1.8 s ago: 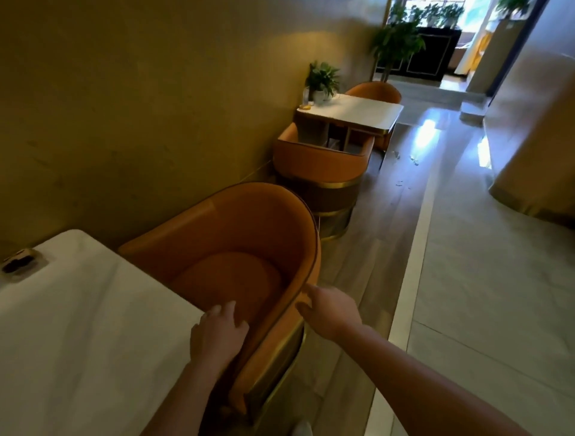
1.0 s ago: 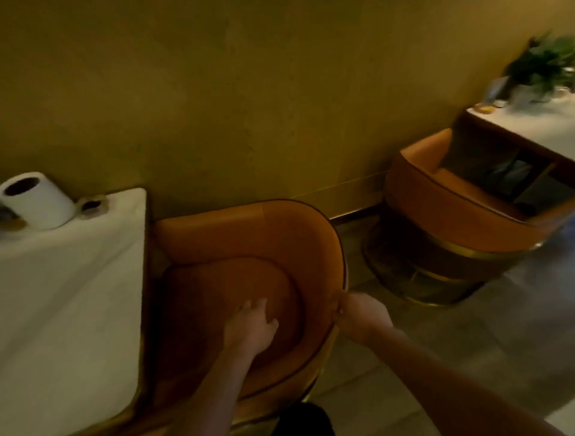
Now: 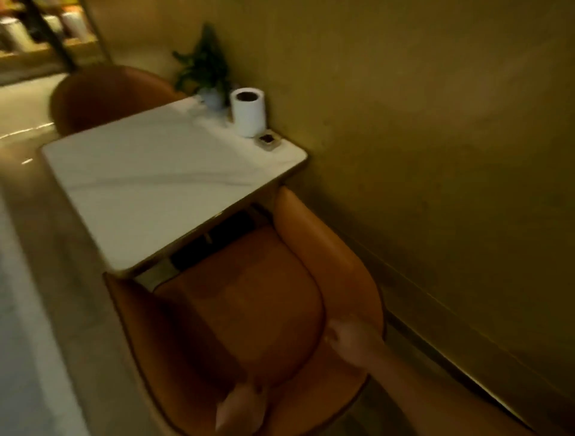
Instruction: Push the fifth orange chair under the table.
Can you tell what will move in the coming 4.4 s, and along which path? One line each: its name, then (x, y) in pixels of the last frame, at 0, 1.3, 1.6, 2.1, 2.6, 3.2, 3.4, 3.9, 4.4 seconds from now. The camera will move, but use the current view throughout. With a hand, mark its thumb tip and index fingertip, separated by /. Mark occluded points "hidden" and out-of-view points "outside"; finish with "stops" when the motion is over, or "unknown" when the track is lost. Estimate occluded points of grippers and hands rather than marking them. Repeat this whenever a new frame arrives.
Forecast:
orange leather armchair: (252, 315) (288, 331) (283, 325) (284, 324) (293, 324) (295, 302) (295, 295) (298, 291) (299, 289)
left hand: (267, 377)/(259, 376) (320, 410)/(310, 416) (315, 413)/(300, 415) (284, 421)/(270, 416) (297, 403)/(290, 408) (302, 360)/(293, 362) (301, 347)/(290, 348) (308, 350)/(289, 344) (308, 339)/(288, 332)
right hand: (327, 336)/(330, 336) (373, 351)/(395, 354) (372, 317)/(368, 295) (376, 304)/(377, 280) (389, 304)/(385, 288) (386, 275)/(388, 265) (383, 267)/(385, 257) (374, 276)/(376, 271) (376, 270)/(377, 267)

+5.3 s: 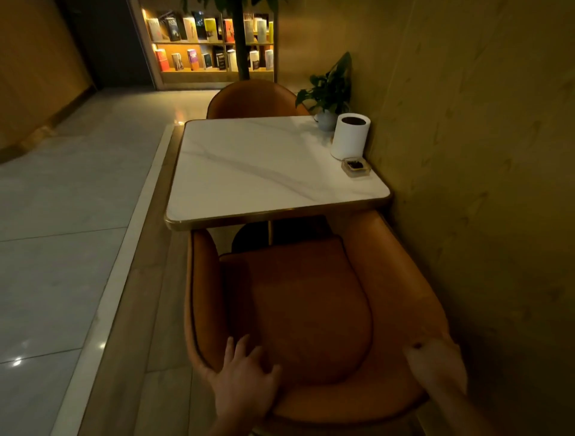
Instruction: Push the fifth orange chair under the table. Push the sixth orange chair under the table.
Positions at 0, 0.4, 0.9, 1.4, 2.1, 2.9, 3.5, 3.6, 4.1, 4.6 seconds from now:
orange leather armchair: (310, 319) (310, 321) (306, 320) (308, 317) (294, 301) (294, 301) (294, 301) (294, 301) (294, 301) hidden
left hand: (281, 358)/(270, 343) (278, 360)/(267, 347) (278, 359)/(265, 344) (279, 357)/(261, 340) (296, 365)/(285, 319) (299, 350)/(303, 302) (403, 418)/(415, 361) outside/(483, 419) unknown
right hand: (406, 346)/(404, 342) (405, 338)/(407, 338) (405, 333)/(408, 342) (404, 329)/(408, 352) (395, 344)/(407, 310) (385, 358)/(406, 338) outside outside unknown

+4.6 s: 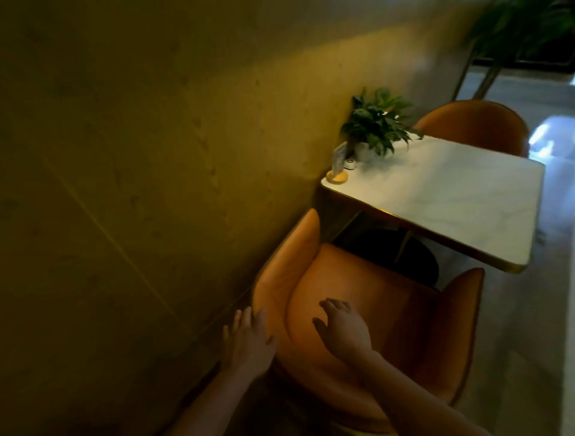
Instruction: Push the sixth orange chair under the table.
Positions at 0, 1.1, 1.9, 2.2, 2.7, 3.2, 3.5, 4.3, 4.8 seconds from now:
orange leather armchair: (364, 319) (343, 318) (343, 302) (342, 299) (339, 293) (338, 291) (339, 291) (343, 292) (346, 288)
left hand: (276, 331)/(261, 303) (301, 342)/(293, 330) (292, 307)/(288, 295) (291, 302)/(288, 292) (287, 289)/(283, 280) (286, 290)/(282, 287) (286, 290)/(280, 289) (298, 292)/(297, 283) (302, 289)/(301, 279)
right hand: (313, 316)/(320, 298) (340, 362)/(346, 384) (317, 332)/(324, 350) (316, 326)/(321, 340) (311, 313)/(317, 327) (312, 312)/(318, 325) (315, 313)/(320, 325) (342, 315)/(347, 333) (346, 310)/(354, 315)

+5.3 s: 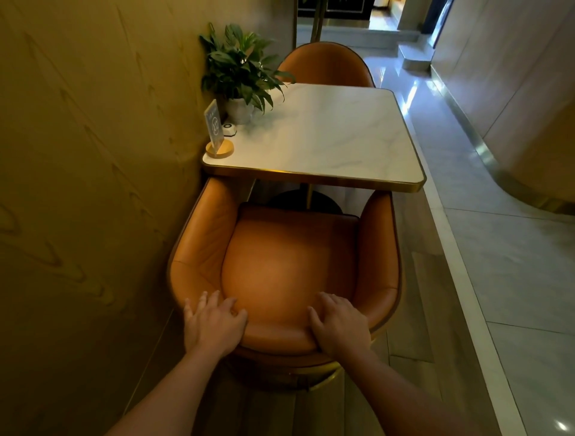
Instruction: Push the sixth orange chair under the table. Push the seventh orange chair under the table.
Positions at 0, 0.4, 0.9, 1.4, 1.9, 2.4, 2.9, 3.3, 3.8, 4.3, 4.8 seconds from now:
orange leather armchair: (286, 273) (285, 274) (284, 273) (321, 178) stops
left hand: (243, 304)/(235, 292) (245, 303)/(235, 289) (244, 304)/(233, 291) (256, 286)/(243, 266) (349, 261)/(329, 236) (448, 198)/(428, 171) (459, 136)/(443, 118) (459, 115)/(443, 102) (467, 95)/(451, 85) (442, 76)/(427, 70) (423, 62)/(408, 59)
right hand: (309, 303)/(318, 287) (304, 305)/(314, 297) (300, 310)/(314, 297) (317, 281)/(329, 276) (406, 247)/(409, 244) (510, 188)/(506, 181) (507, 124)/(506, 120) (499, 102)/(497, 100) (501, 77)/(495, 78) (470, 60)/(465, 60) (442, 43)/(436, 44)

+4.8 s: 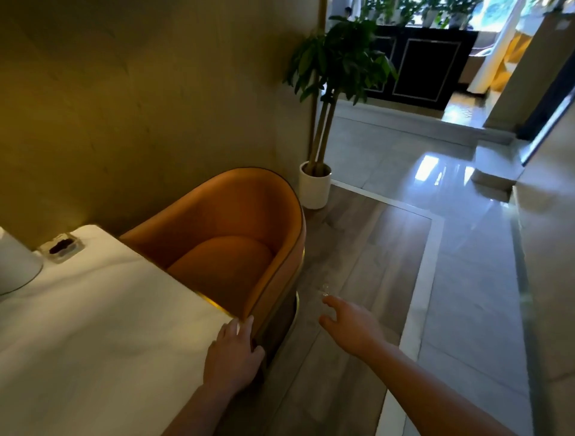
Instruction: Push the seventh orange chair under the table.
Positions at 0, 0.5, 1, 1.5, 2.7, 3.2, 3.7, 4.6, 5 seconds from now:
orange leather armchair: (229, 247) (229, 247) (229, 247) (229, 247) (248, 225) (248, 222) (247, 217) (243, 217) (241, 217)
left hand: (262, 339)/(249, 310) (297, 276)/(278, 265) (289, 237)/(271, 235) (277, 205)/(264, 213) (282, 196)/(281, 211) (282, 202)/(282, 214) (277, 196)/(274, 210) (272, 205)/(270, 214) (268, 206)/(266, 217)
right hand: (318, 312)/(322, 297) (335, 244)/(330, 239) (310, 201)/(310, 204) (279, 181)/(275, 183) (269, 180)/(267, 183) (268, 183)/(268, 182) (262, 181)/(263, 182) (260, 184)/(263, 182) (255, 183)/(257, 184)

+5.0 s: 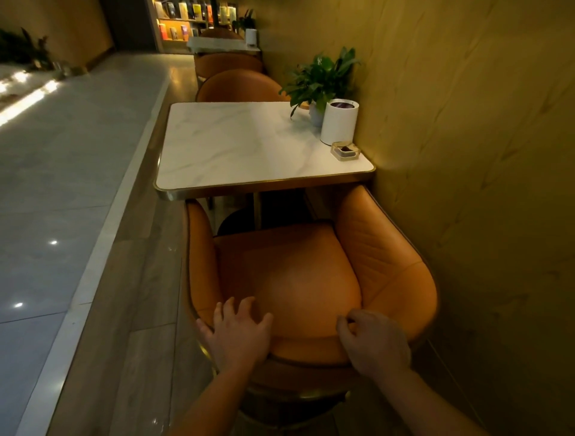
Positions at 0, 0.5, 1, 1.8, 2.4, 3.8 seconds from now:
orange leather armchair: (302, 283) (304, 279) (307, 274) (310, 271) (309, 270) (312, 274)
left hand: (266, 307)/(251, 293) (273, 299)/(261, 286) (274, 293)/(263, 281) (276, 288)/(263, 278) (275, 286)/(263, 276) (259, 282)/(241, 250)
right hand: (337, 312)/(347, 332) (346, 298)/(349, 288) (348, 288)/(352, 276) (348, 284)/(351, 277) (345, 281)/(351, 276) (336, 287)/(344, 293)

